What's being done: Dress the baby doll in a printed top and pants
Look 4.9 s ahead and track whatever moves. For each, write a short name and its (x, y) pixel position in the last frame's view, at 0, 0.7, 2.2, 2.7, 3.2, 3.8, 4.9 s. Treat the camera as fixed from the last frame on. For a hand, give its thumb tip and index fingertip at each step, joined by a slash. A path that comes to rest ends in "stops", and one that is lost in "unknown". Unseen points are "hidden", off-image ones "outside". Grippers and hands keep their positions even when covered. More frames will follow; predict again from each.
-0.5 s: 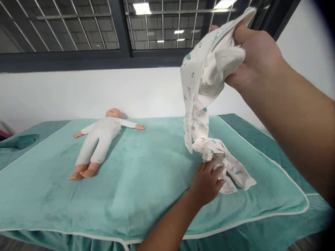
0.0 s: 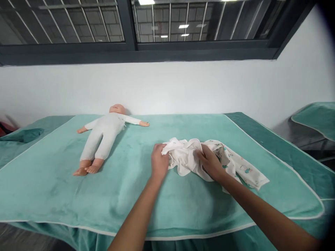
white printed baby top: (184, 156) (161, 160) (165, 161) (165, 159) (165, 159) (167, 150) (173, 160)
white printed baby pants: (238, 165) (239, 166) (245, 176) (243, 159) (234, 158) (242, 162) (242, 162)
left hand: (170, 151)/(172, 147) (149, 141)/(152, 140) (156, 146)/(160, 144) (155, 139)/(160, 137) (158, 136)/(162, 137) (143, 127)/(149, 124) (140, 127)/(145, 126)
right hand: (197, 145)/(190, 147) (232, 167)/(226, 160) (241, 164)/(238, 158) (239, 164)/(237, 156) (232, 167)/(230, 147) (185, 130)/(181, 130) (201, 152)/(194, 148)

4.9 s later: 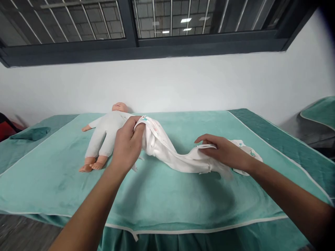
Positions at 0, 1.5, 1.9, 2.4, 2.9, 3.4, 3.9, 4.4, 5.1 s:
white printed baby top: (175, 158) (179, 147) (173, 160) (173, 156) (171, 146) (172, 147) (172, 147) (170, 148) (171, 144)
left hand: (141, 124)/(147, 123) (122, 133)/(124, 126) (153, 149)/(156, 144) (163, 140)/(160, 134) (163, 132)/(157, 127) (164, 132)/(157, 129) (168, 133)/(166, 130) (167, 132)/(162, 129) (172, 146)/(169, 139)
right hand: (203, 149)/(196, 145) (233, 128)/(221, 126) (188, 149)/(181, 144) (179, 141)/(179, 132) (176, 133)/(178, 126) (175, 132)/(179, 127) (173, 132)/(175, 130) (171, 131)/(174, 128) (175, 150)/(176, 142)

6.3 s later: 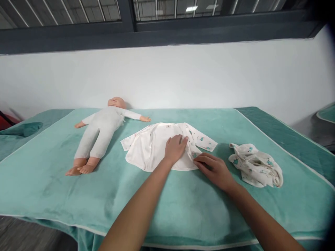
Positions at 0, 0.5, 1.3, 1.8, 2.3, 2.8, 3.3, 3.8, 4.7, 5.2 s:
left hand: (186, 138)/(183, 137) (184, 138)/(179, 131) (181, 137)/(183, 135) (186, 140)/(185, 135) (184, 136)/(184, 130) (183, 136)/(182, 130) (188, 141)/(187, 139) (191, 145)/(194, 142) (208, 166)/(208, 158) (204, 164)/(209, 161)
right hand: (201, 158)/(198, 158) (213, 133)/(216, 133) (218, 130)/(219, 130) (203, 135)/(201, 129) (192, 139)/(187, 136) (185, 128)/(183, 128) (185, 135)/(183, 133) (183, 133)/(188, 138) (189, 128)/(189, 126) (189, 129)/(189, 129)

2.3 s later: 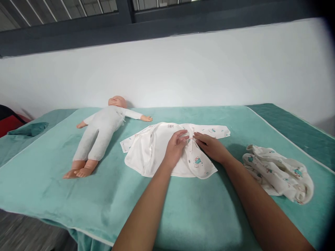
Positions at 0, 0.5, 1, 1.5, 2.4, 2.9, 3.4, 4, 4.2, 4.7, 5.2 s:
left hand: (186, 139)/(187, 131) (185, 139)/(184, 132) (191, 144)/(191, 141) (194, 149)/(198, 145) (214, 174)/(213, 164) (209, 171)/(215, 168) (221, 172)/(223, 168) (207, 160)/(211, 162) (191, 149)/(192, 146) (214, 167)/(206, 159) (214, 168)/(211, 168)
right hand: (196, 141)/(190, 137) (188, 129)/(186, 129) (188, 136)/(186, 135) (186, 135)/(191, 140) (193, 128)/(193, 126) (192, 130)/(193, 129) (195, 128)/(194, 126) (195, 137)/(193, 128) (195, 141)/(191, 131) (201, 133)/(199, 127) (203, 131)/(201, 126)

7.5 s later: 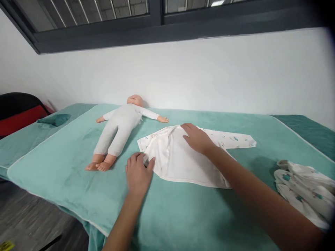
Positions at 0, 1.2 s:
left hand: (151, 158)/(146, 155) (172, 169)/(176, 166)
right hand: (186, 135)/(181, 127) (174, 129)/(173, 130)

